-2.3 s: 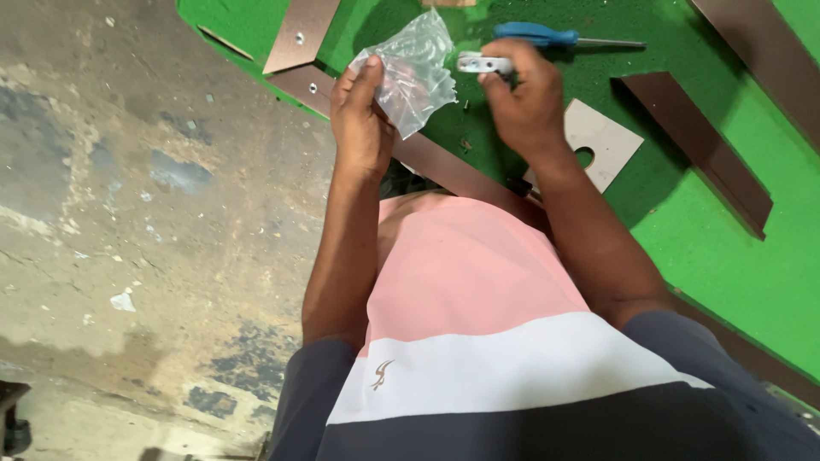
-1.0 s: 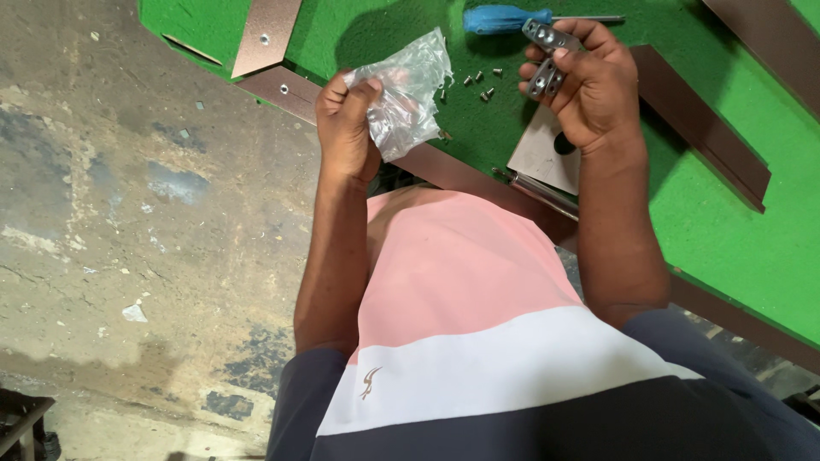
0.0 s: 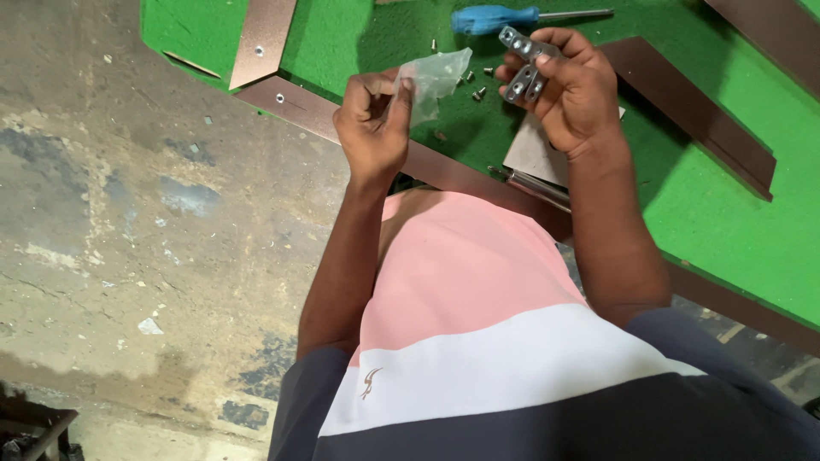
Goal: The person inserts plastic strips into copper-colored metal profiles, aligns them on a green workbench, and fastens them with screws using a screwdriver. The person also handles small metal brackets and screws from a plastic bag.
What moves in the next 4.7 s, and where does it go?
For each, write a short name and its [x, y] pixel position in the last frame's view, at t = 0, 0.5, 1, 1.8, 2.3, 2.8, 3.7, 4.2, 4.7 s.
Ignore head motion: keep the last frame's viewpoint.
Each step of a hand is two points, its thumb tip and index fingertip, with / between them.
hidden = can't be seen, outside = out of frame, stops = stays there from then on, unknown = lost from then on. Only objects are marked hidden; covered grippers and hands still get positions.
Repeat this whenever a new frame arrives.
clear plastic bag: [429, 83] [376, 104] [364, 113] hidden hidden hidden [296, 176] stops
bunch of metal corner brackets: [525, 64] [559, 62] [556, 69] [539, 60] [532, 52] [539, 55] stops
metal corner bracket: hidden hidden hidden hidden hidden [457, 118] [412, 192] [428, 187] [443, 176]
short copper-colored metal profile: [264, 36] [264, 36] [264, 36] [264, 36] [264, 36] outside [277, 83] [293, 85] [338, 69]
left hand: [404, 86]/[394, 95] [356, 78]/[359, 72] [362, 78]/[360, 80] [292, 159]/[306, 192] [305, 223]/[292, 229] [315, 24]/outside [305, 76]/[297, 71] [336, 82]/[320, 74] [393, 90]/[373, 83]
right hand: [542, 59]/[537, 37] [590, 39]/[567, 35] [587, 41]/[567, 42] [547, 71]/[548, 44] [555, 58]/[558, 44] [467, 129]/[465, 120] [412, 199]/[422, 187] [424, 209]/[434, 186] [436, 206]/[477, 179]

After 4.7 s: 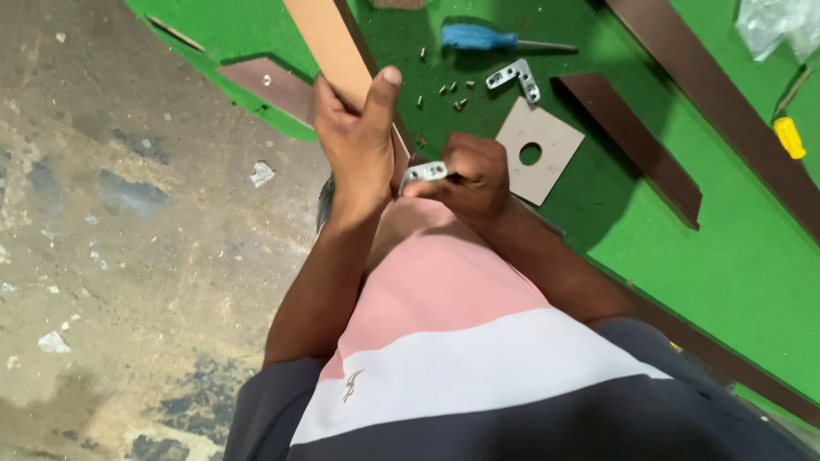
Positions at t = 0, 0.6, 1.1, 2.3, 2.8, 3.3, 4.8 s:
metal corner bracket: [423, 173] [367, 234] [373, 271] [377, 279] [332, 261] [221, 87] hidden
metal corner bracket: hidden [536, 80] outside hidden hidden hidden hidden
short copper-colored metal profile: [336, 51] [335, 65] [425, 75] [455, 76] [297, 42] outside outside
long copper-colored metal profile: [284, 90] [284, 90] [284, 90] [284, 90] [480, 195] [461, 201] [379, 119]
left hand: [388, 77]/[367, 72] [376, 157]/[348, 124] [402, 214]/[373, 142] [417, 217]/[391, 142] [342, 196]/[299, 131] [245, 20]/outside [276, 16]/outside
right hand: [415, 201]/[454, 179] [534, 83]/[545, 73] outside outside [347, 158]/[346, 100] [343, 164]/[339, 107] [348, 156]/[347, 110]

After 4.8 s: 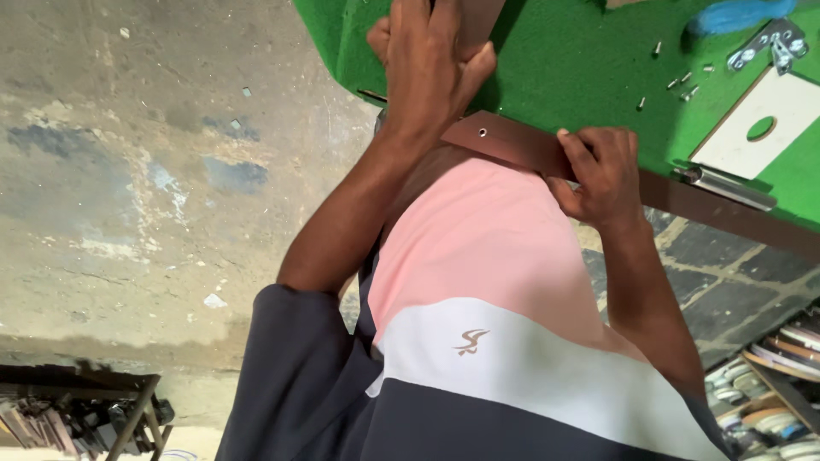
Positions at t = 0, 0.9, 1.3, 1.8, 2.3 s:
short copper-colored metal profile: [478, 23] outside outside outside outside
long copper-colored metal profile: [673, 195] [732, 230] stops

